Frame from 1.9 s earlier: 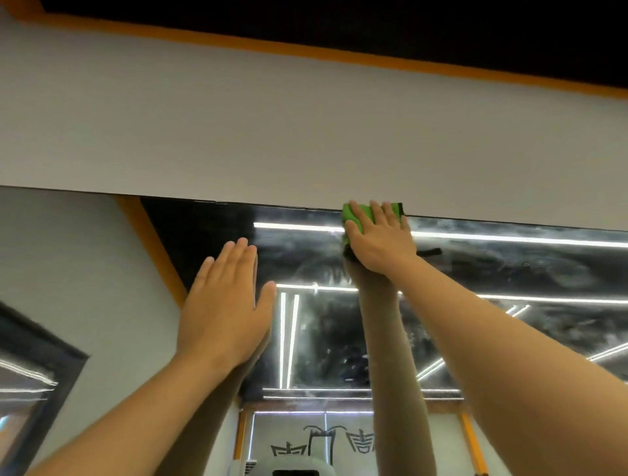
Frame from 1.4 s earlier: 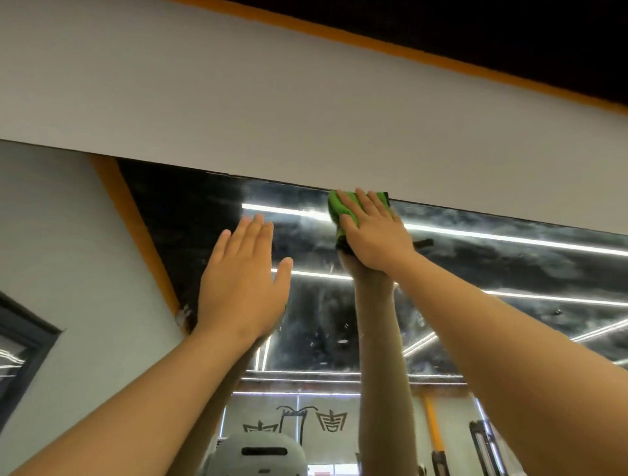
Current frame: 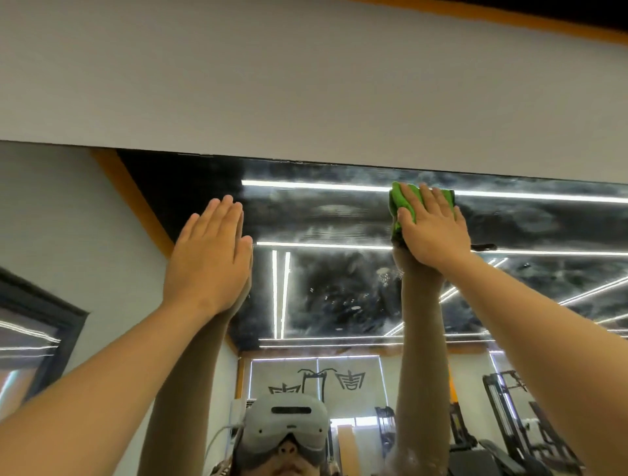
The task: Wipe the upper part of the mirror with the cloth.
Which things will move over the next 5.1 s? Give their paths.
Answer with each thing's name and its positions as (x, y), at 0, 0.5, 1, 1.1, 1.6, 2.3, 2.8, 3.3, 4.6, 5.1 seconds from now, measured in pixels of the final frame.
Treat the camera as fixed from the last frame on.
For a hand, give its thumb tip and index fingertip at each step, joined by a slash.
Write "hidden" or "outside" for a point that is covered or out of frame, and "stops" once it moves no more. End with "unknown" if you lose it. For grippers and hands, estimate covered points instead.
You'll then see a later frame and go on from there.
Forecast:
green cleaning cloth: (423, 207) (306, 202) (190, 201) (191, 197) (312, 183) (211, 166) (284, 172) (172, 165) (234, 202) (57, 185)
left hand: (243, 230)/(235, 194) (244, 236)/(228, 196) (118, 230)/(119, 190) (116, 236)/(121, 192) (119, 240)/(125, 194) (93, 243)/(120, 189) (95, 242)/(120, 191) (95, 242)/(117, 189) (119, 235)/(121, 193) outside
right hand: (405, 207)/(406, 181) (277, 205)/(288, 175) (158, 205)/(169, 172) (160, 201)/(168, 169) (290, 182)/(298, 157) (185, 168)/(190, 141) (259, 175)/(278, 149) (137, 160)/(151, 135) (203, 192)/(220, 165) (13, 177)/(39, 147)

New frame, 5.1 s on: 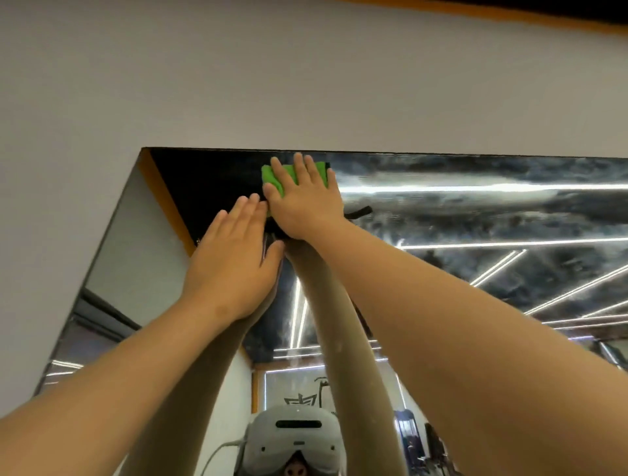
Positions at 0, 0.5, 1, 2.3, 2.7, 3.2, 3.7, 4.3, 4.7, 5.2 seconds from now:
green cleaning cloth: (296, 188) (352, 170) (370, 164) (193, 164) (153, 155) (251, 159) (150, 178) (233, 203) (156, 212) (285, 207)
left hand: (282, 231)/(262, 187) (275, 231)/(260, 187) (276, 232)/(259, 186) (166, 241)/(134, 190) (59, 289)/(69, 216) (58, 296)/(84, 222) (74, 284)/(87, 220) (90, 282)/(74, 228) (89, 284)/(81, 232) (83, 291)/(80, 234)
right hand: (270, 183)/(276, 154) (332, 162)/(331, 141) (346, 150)/(356, 133) (166, 161)/(167, 135) (118, 148)/(130, 126) (224, 149)/(235, 130) (112, 173)/(127, 144) (197, 196)/(217, 167) (118, 211)/(129, 177) (252, 203)/(270, 174)

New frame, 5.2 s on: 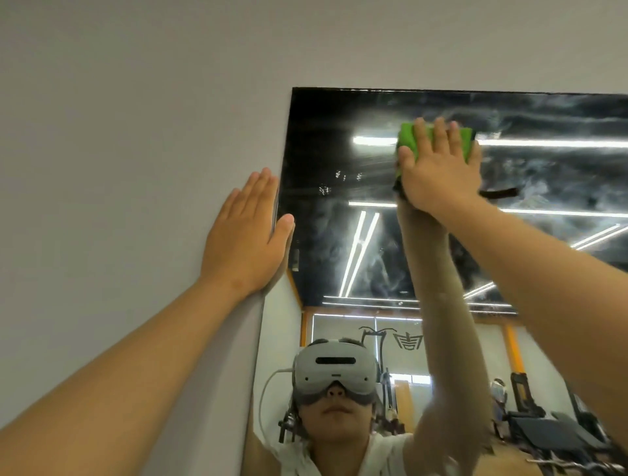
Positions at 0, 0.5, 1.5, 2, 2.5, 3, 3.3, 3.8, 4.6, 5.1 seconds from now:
green cleaning cloth: (436, 152) (392, 152) (351, 212) (343, 193) (363, 183) (354, 197) (368, 194) (393, 193) (353, 163) (507, 169)
left hand: (286, 212)/(271, 167) (286, 213)/(272, 169) (281, 223)/(271, 180) (283, 218)/(269, 176) (280, 220)/(269, 178) (282, 222)/(271, 178) (282, 222)/(270, 181) (282, 224)/(271, 182) (280, 224)/(268, 182) (402, 219)/(374, 174)
right hand: (406, 146)/(420, 118) (364, 147)/(374, 116) (326, 213)/(327, 208) (325, 175)/(328, 175) (339, 157)/(341, 160) (333, 178)/(335, 179) (348, 174)/(347, 175) (368, 190)/(368, 169) (326, 164)/(324, 132) (484, 167)/(477, 134)

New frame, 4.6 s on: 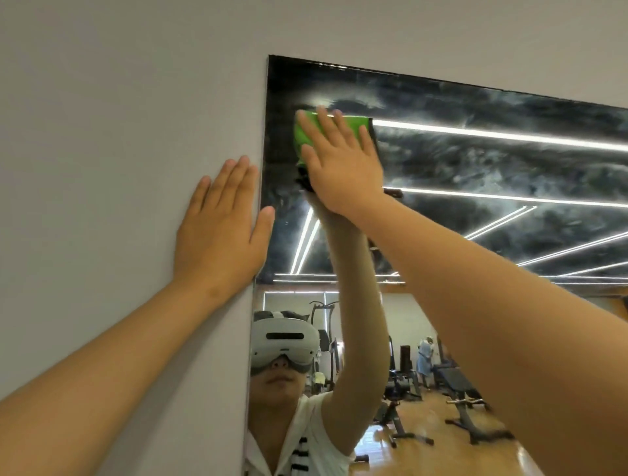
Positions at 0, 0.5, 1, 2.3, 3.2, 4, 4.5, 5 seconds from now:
green cleaning cloth: (335, 143) (471, 157) (446, 153) (600, 175) (540, 169) (568, 170) (526, 153) (591, 165)
left hand: (265, 205)/(248, 159) (385, 202)/(358, 157) (388, 205)/(358, 159) (542, 222)/(506, 179) (556, 222)/(515, 176) (558, 223)/(517, 175) (569, 218)/(517, 175) (541, 225)/(506, 180)
right hand: (309, 143)/(305, 108) (452, 155)/(447, 122) (418, 143)/(430, 111) (575, 175)/(577, 143) (512, 172)/(515, 135) (547, 176)/(543, 142) (505, 156)/(501, 122) (577, 165)/(570, 137)

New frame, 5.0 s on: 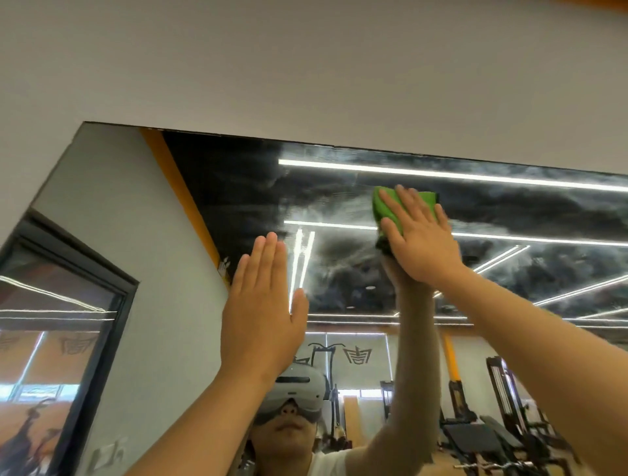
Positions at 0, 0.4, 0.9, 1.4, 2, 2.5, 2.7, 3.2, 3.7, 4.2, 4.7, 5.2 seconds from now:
green cleaning cloth: (405, 217) (410, 234) (314, 230) (479, 223) (478, 248) (569, 258) (544, 274) (534, 281) (538, 301) (574, 284) (556, 296) (512, 276)
left hand: (299, 285)/(279, 235) (297, 284)/(279, 241) (300, 280)/(275, 236) (457, 277)/(427, 234) (466, 289)/(425, 245) (446, 286)/(421, 245) (450, 287)/(419, 245) (446, 286)/(418, 245) (452, 289)/(420, 245) stops
right hand: (388, 217)/(387, 188) (381, 230)/(395, 199) (292, 242)/(281, 211) (464, 226)/(453, 199) (454, 252)/(449, 218) (543, 256)/(543, 226) (514, 271)/(518, 238) (506, 280)/(503, 247) (521, 307)/(500, 270) (551, 277)/(543, 251) (527, 297)/(515, 263) (483, 278)/(484, 240)

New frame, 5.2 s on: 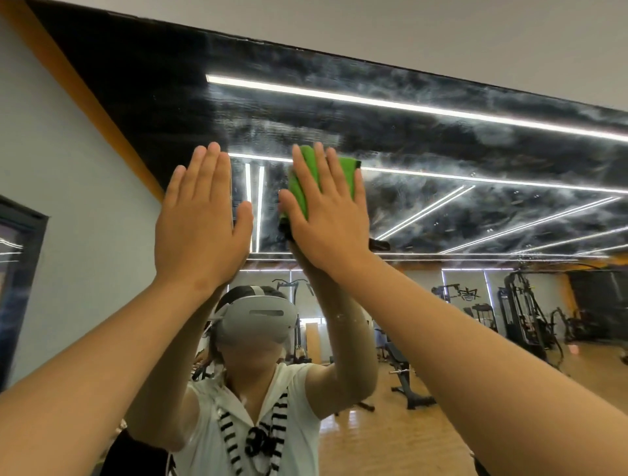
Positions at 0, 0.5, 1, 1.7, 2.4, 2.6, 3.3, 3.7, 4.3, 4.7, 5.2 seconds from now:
green cleaning cloth: (323, 186) (387, 153) (257, 140) (336, 146) (493, 164) (435, 165) (482, 172) (546, 178) (433, 163) (463, 167) (540, 175)
left hand: (244, 197)/(218, 148) (242, 199)/(220, 150) (246, 195)/(218, 145) (349, 187)/(317, 137) (414, 212)/(385, 166) (407, 212)/(375, 174) (421, 213)/(389, 161) (421, 214)/(383, 167) (416, 214)/(381, 167) (416, 215)/(383, 167) (553, 219)/(520, 170)
right hand: (286, 187)/(299, 144) (361, 148)/(391, 115) (229, 135)/(234, 95) (314, 145)/(319, 105) (474, 157)/(484, 128) (413, 158)/(407, 126) (469, 171)/(463, 136) (537, 175)/(534, 145) (410, 160)/(422, 125) (448, 164)/(449, 130) (527, 174)/(526, 144)

